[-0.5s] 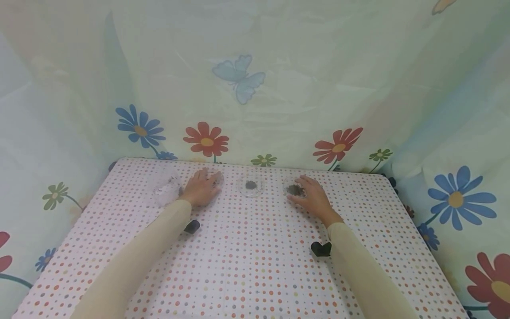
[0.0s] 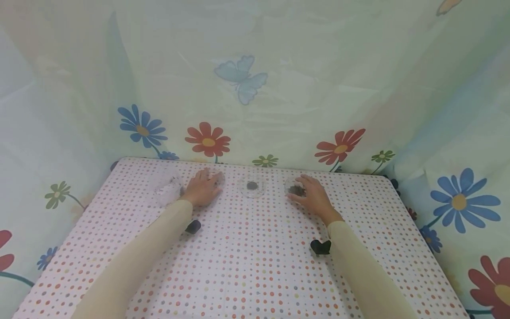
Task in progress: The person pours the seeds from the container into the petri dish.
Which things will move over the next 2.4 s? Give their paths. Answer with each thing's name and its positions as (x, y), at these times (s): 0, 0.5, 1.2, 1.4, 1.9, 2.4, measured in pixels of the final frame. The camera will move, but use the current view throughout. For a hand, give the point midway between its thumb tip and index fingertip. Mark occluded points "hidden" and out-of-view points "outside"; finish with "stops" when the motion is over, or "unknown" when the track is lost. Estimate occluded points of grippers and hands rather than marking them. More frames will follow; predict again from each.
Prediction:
right hand: (304, 188) (302, 187) (302, 189) (301, 189) (298, 187) (292, 189)

